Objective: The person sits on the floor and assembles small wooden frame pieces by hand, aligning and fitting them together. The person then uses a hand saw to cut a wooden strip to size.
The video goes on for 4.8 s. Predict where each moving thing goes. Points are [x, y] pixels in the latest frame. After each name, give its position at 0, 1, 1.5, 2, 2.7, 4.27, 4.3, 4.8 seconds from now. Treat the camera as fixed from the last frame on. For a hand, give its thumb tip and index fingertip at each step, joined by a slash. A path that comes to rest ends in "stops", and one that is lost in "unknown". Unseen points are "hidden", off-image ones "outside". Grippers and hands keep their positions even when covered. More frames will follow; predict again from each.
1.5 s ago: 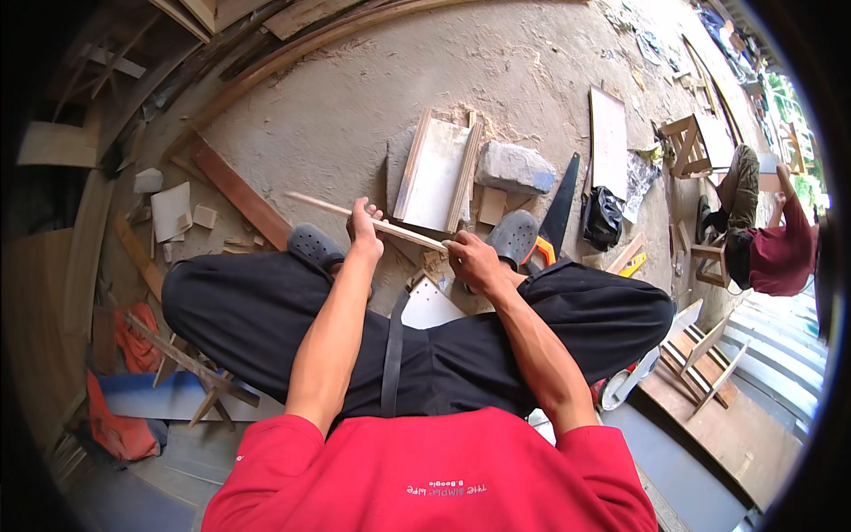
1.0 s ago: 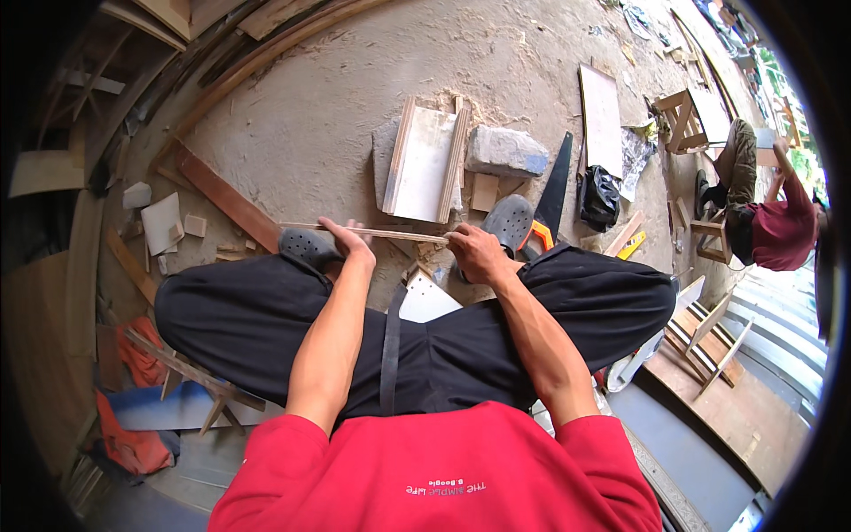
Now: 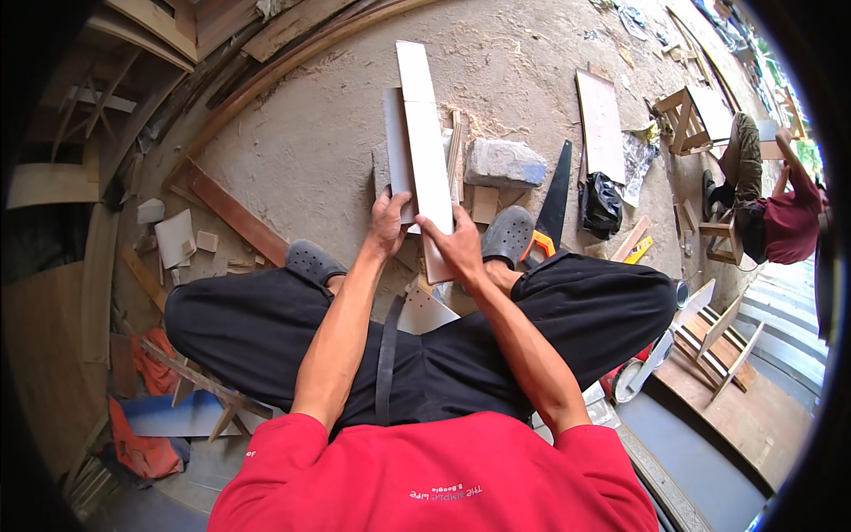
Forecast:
long white-faced wooden strip: [425, 157] [375, 165] [372, 164] [338, 172] [357, 145] [439, 131] [445, 131] [495, 114]
short plywood side piece: [396, 153] [356, 161] [352, 160] [347, 148] [338, 144] [419, 106] [427, 108] [490, 99]
left hand: [406, 191]/[413, 184] [373, 184]/[398, 177] [373, 188]/[395, 176] [315, 210]/[364, 166] [354, 170]/[374, 167] [454, 113]/[448, 124] [453, 114]/[444, 125] [501, 160]/[480, 128]
right hand: [420, 220]/[439, 210] [391, 247]/[413, 219] [396, 249]/[412, 217] [362, 273]/[403, 219] [366, 235]/[386, 224] [492, 243]/[499, 203] [496, 241]/[503, 203] [523, 134]/[533, 124]

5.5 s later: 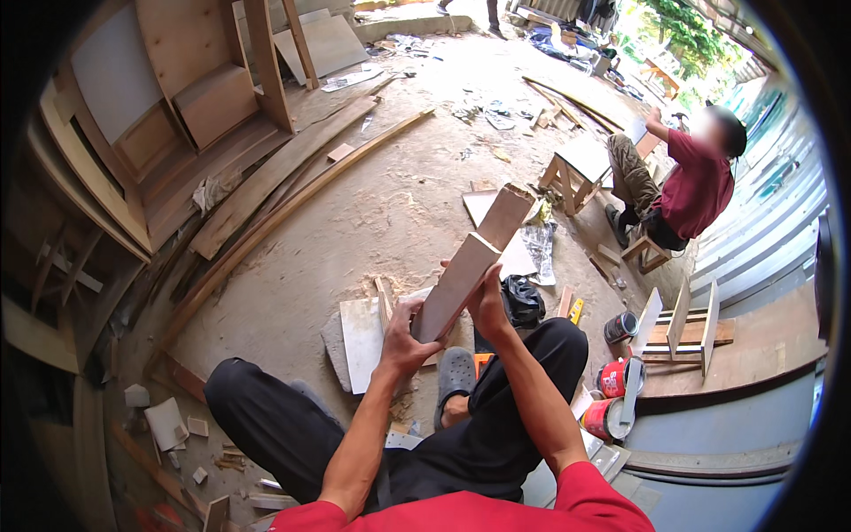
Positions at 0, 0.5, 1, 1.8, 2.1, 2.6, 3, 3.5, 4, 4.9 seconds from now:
long white-faced wooden strip: [479, 263] [465, 289] [493, 278] [462, 293] [456, 298] [465, 299] [478, 316] [457, 319] [456, 305] [462, 300]
short plywood side piece: [455, 287] [460, 280] [419, 294] [399, 322] [406, 326] [363, 313] [348, 305] [353, 292] [359, 279] [325, 306]
left hand: [445, 340]/[424, 302] [455, 333]/[446, 303] [419, 321]/[429, 310] [398, 342]/[389, 321] [411, 348]/[390, 324] [374, 327]/[357, 316] [364, 325]/[348, 303] [360, 318]/[356, 307] [362, 314]/[352, 301] [324, 330]/[311, 326]
right hand: [499, 263]/[455, 255] [443, 301]/[455, 292] [470, 273]/[499, 277] [475, 255]/[467, 256] [465, 259]/[456, 262] [475, 274]/[471, 273] [500, 302]/[500, 289] [486, 319]/[490, 311] [472, 319]/[471, 300] [446, 298]/[472, 295]

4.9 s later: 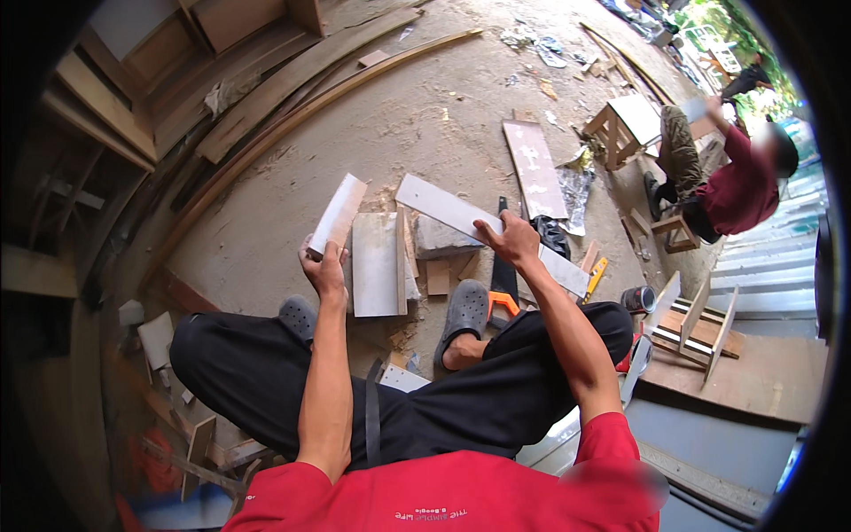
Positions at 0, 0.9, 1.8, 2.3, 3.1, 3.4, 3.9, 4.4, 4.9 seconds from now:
long white-faced wooden strip: [492, 231] [490, 260] [429, 311] [423, 303] [416, 311] stops
short plywood side piece: [338, 217] [354, 266] [359, 264] [359, 252] [360, 247] [359, 247] [349, 245] [343, 247] [341, 246]
short plywood side piece: [402, 261] [402, 261] [395, 250] [393, 235] [396, 238] stops
left hand: [333, 243]/[319, 237] [365, 312]/[348, 303] [365, 296]/[355, 293] [368, 283]/[357, 282] [367, 274]/[360, 278] [365, 274]/[359, 278] [363, 275]/[352, 280] [359, 277]/[344, 276] [358, 275]/[344, 276]
right hand: [475, 225]/[503, 228] [477, 245]/[496, 254] [396, 300]/[421, 289] [404, 286]/[417, 271] [404, 287]/[419, 291] [403, 287]/[417, 292] [400, 288]/[410, 296] [397, 290]/[404, 294] [394, 290]/[402, 293]

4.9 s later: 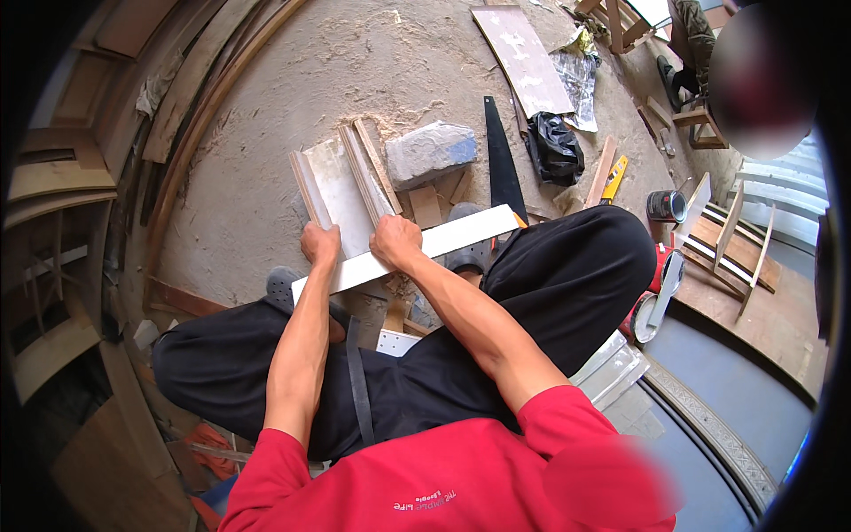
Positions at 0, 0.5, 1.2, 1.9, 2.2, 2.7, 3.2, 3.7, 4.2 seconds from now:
long white-faced wooden strip: [408, 250] [408, 252] [406, 252] [424, 265] [444, 273] [434, 265] [420, 261] stops
short plywood side piece: [311, 198] [312, 199] [312, 196] [322, 200] stops
left hand: [335, 227]/[321, 231] [334, 228]/[321, 232] [339, 221]/[320, 228] [316, 200]/[311, 215] [311, 211]/[323, 225] [328, 239]/[342, 248] [327, 230]/[347, 231] stops
right hand: [376, 236]/[387, 235] [376, 235]/[389, 233] [372, 233]/[391, 234] [382, 253]/[415, 203] [408, 264]/[433, 215] [401, 254]/[414, 225] [388, 246]/[409, 235] stops

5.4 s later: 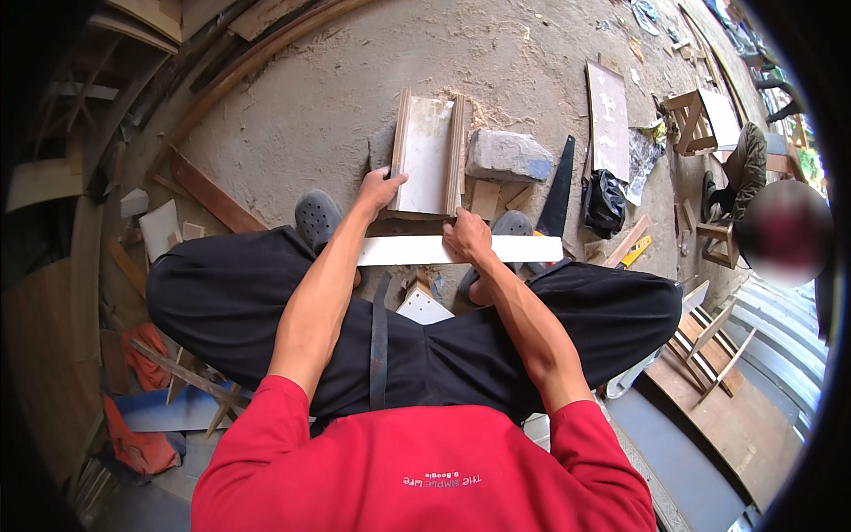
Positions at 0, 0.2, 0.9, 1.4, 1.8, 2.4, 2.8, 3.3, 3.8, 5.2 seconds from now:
long white-faced wooden strip: [460, 250] [459, 249] [469, 252] [475, 255] [478, 248] [501, 235] [500, 223] [499, 230] [492, 232] [492, 225]
left hand: [408, 177]/[399, 174] [408, 176]/[404, 180] [411, 174]/[406, 177] [411, 171]/[399, 171] [413, 184]/[400, 176] [412, 179]/[395, 179] [386, 176]/[383, 176] [393, 197]/[393, 197] [388, 206]/[387, 202] [385, 201]/[386, 199]
right hand: [449, 225]/[457, 222] [452, 224]/[457, 220] [460, 226]/[474, 223] [449, 259]/[471, 246] [459, 252]/[466, 241] [497, 241]/[496, 232] [497, 230]/[492, 208] [472, 224]/[486, 215] [464, 227]/[482, 222] [462, 218]/[481, 212]

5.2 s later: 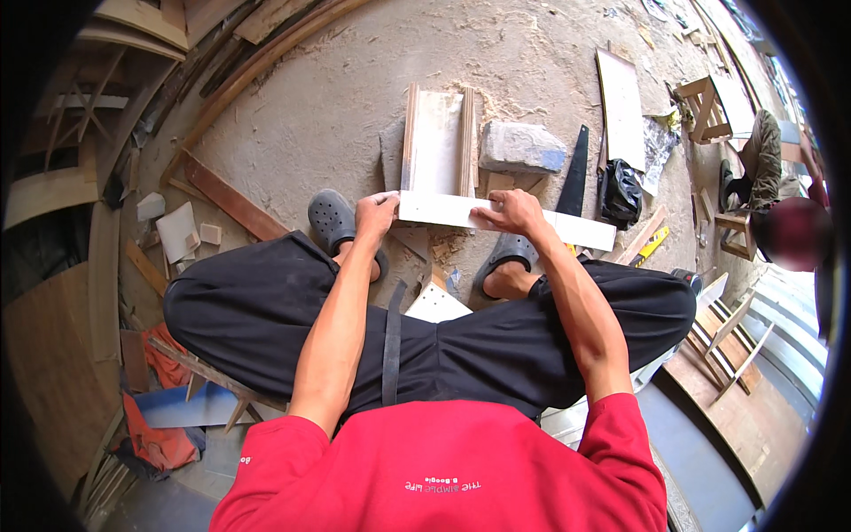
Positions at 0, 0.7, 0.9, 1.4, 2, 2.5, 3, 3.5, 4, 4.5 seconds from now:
left hand: [399, 197]/[399, 195] [405, 199]/[404, 198] [403, 201]/[402, 200] [402, 198]/[396, 198] [404, 198]/[399, 198] [393, 185]/[394, 185] [392, 172]/[400, 180] [417, 194]/[410, 189] [411, 210]/[392, 206] [403, 207]/[396, 204]
right hand: [476, 212]/[495, 205] [483, 210]/[501, 204] [480, 210]/[494, 202] [475, 209]/[481, 200] [474, 214]/[475, 201] [470, 221]/[472, 218] [473, 198]/[474, 193] [471, 205]/[477, 199] [467, 212]/[477, 209] [469, 210]/[479, 211]

